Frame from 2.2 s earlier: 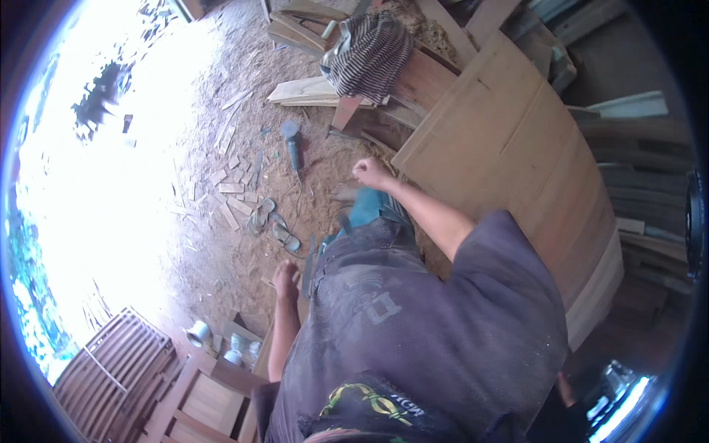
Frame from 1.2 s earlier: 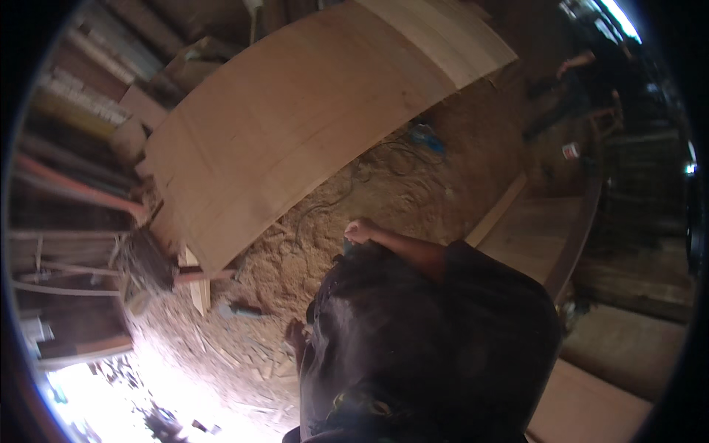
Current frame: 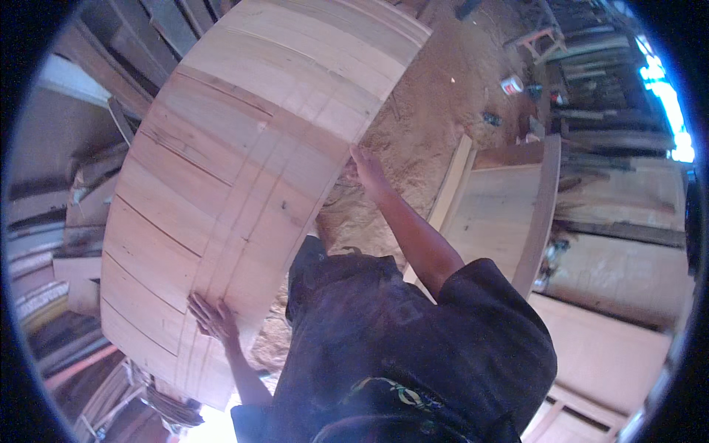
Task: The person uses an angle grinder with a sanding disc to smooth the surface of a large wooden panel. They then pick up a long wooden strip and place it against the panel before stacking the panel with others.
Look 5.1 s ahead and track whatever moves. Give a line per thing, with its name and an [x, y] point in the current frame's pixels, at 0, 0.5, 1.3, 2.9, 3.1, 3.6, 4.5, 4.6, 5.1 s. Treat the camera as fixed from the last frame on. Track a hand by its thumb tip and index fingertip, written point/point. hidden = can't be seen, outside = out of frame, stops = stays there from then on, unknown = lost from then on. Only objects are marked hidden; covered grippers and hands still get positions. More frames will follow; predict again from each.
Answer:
left hand: [219, 299]/[192, 294] [225, 313]/[214, 330] [342, 135]/[340, 135] [464, 104]/[465, 111] [464, 105]/[464, 112] [463, 109]/[461, 117] [463, 104]/[460, 112] [467, 100]/[463, 107] [482, 135]/[479, 134]
right hand: [350, 152]/[344, 162] [410, 117]/[406, 120] [404, 31]/[403, 35] [449, 67]/[444, 66] [450, 66]/[446, 66] [449, 66]/[447, 65] [449, 76]/[445, 75] [450, 78]/[444, 77] [425, 81]/[421, 85]

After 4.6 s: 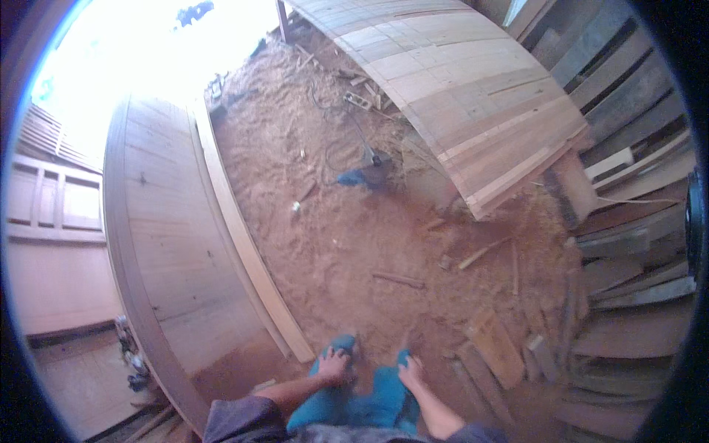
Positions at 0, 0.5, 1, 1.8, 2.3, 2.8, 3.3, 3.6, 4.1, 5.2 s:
blue angle grinder with yellow sanding disc: [257, 47] [257, 47] [257, 47] [257, 47] [257, 47] [257, 47] [257, 47] [257, 47] [257, 47] [241, 17]
left hand: [353, 365]/[346, 353] [292, 348]/[297, 349] [243, 273]/[251, 276] [195, 110]/[200, 113] [201, 121]/[204, 125] [210, 99]/[213, 104] [194, 63]/[197, 66] [208, 73]/[203, 86] [219, 70]/[202, 83] [211, 56]/[211, 65]
right hand: [398, 363]/[403, 358] [393, 195]/[389, 194] [373, 100]/[368, 67] [302, 111]/[312, 98] [292, 72]/[296, 76] [261, 13]/[261, 17] [269, 45]/[270, 46] [255, 39]/[258, 39] [258, 63]/[265, 64] [242, 23]/[243, 27]

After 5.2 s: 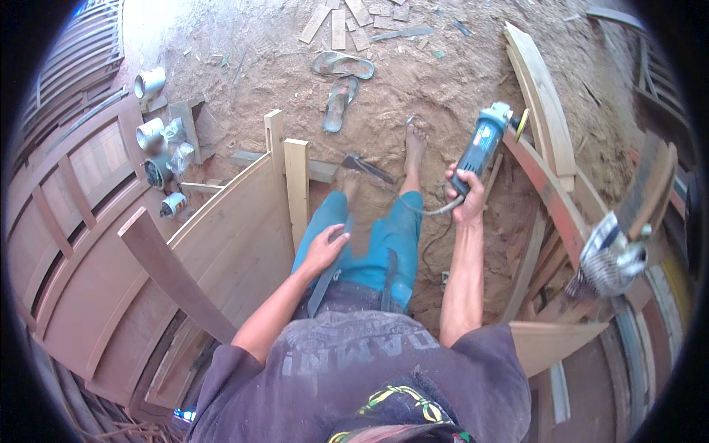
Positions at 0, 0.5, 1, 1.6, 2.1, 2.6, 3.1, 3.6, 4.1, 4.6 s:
blue angle grinder with yellow sanding disc: [483, 144] [529, 330] [415, 345] [420, 391] [388, 390] [372, 392] [377, 390] [388, 381] stops
left hand: [345, 237]/[341, 226] [300, 231]/[302, 218] [407, 347]/[416, 320] [395, 384]/[400, 373] [365, 379]/[373, 370] [353, 387]/[357, 375] [413, 352]/[415, 342] [430, 344]/[430, 337] stops
right hand: [462, 171]/[458, 164] [465, 322]/[483, 295] [365, 345]/[403, 342] [422, 396]/[430, 380] [384, 393]/[392, 380] [369, 391]/[376, 380] [376, 384]/[377, 380] [383, 377]/[386, 374] stops

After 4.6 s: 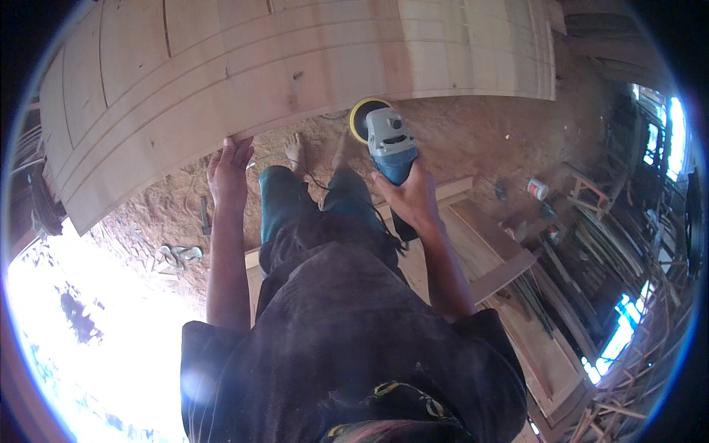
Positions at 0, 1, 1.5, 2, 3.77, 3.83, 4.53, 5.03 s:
blue angle grinder with yellow sanding disc: [394, 158] [414, 155] [444, 148] [491, 150] [435, 155] [437, 155] [497, 151] [467, 155]
left hand: [228, 140]/[234, 135] [289, 116]/[297, 114] [286, 117]/[290, 116] [310, 112]/[311, 111] [217, 152]/[225, 142] [216, 152]/[223, 144] [292, 121]/[292, 111] [309, 106]/[311, 102]
right hand: [378, 173]/[398, 152] [404, 174]/[420, 151] [430, 160]/[447, 142] [475, 153]/[483, 146] [419, 170]/[437, 149] [424, 168]/[442, 148] [485, 155]/[492, 145] [452, 170]/[461, 153]

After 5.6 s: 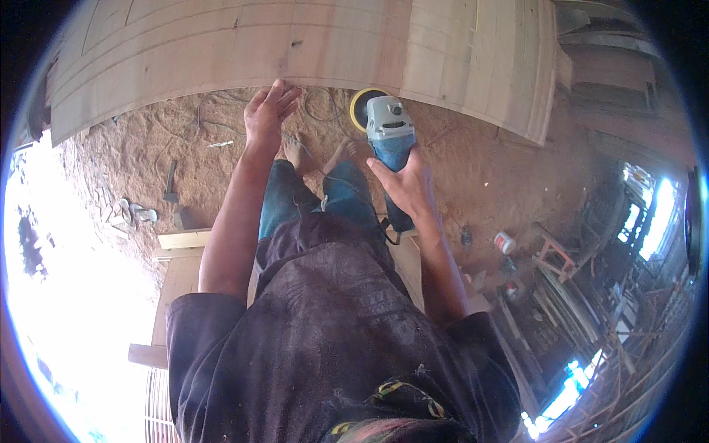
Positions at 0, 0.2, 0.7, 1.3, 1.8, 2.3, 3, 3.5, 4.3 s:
blue angle grinder with yellow sanding disc: [392, 147] [398, 149] [428, 156] [468, 163] [479, 173] [342, 129] [361, 132] [406, 143] [450, 166]
left hand: [278, 84]/[282, 84] [277, 85]/[282, 85] [270, 85]/[273, 85] [296, 86]/[295, 83] [351, 82]/[353, 83] [218, 164]/[225, 160] [220, 159]/[225, 155] [236, 151]/[239, 146] [271, 148]/[272, 143]
right hand: [372, 161]/[397, 140] [380, 160]/[404, 141] [410, 163]/[432, 150] [453, 167]/[467, 162] [463, 177]/[470, 170] [330, 151]/[347, 120] [344, 150]/[369, 123] [391, 159]/[412, 139] [439, 180]/[454, 162]

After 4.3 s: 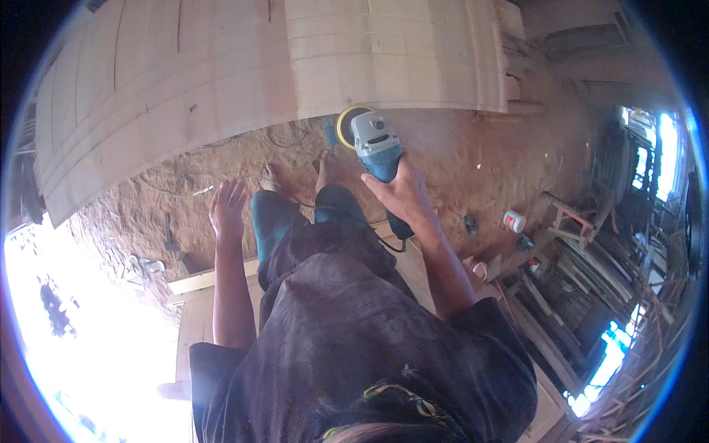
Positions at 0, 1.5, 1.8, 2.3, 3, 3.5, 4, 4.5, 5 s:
blue angle grinder with yellow sanding disc: [380, 157] [382, 148] [399, 146] [438, 146] [420, 150] [342, 156] [346, 154] [375, 150] [430, 146]
left hand: [222, 186]/[226, 181] [283, 113]/[287, 113] [283, 114]/[287, 114] [289, 114]/[292, 112] [245, 150]/[220, 121] [228, 162]/[200, 133] [229, 162]/[199, 135] [228, 158]/[194, 136] [252, 148]/[211, 126]
right hand: [368, 175]/[386, 152] [369, 166]/[386, 139] [384, 163]/[403, 140] [423, 155]/[436, 148] [405, 163]/[413, 152] [329, 176]/[346, 146] [334, 173]/[352, 147] [365, 166]/[385, 144] [416, 159]/[430, 145]

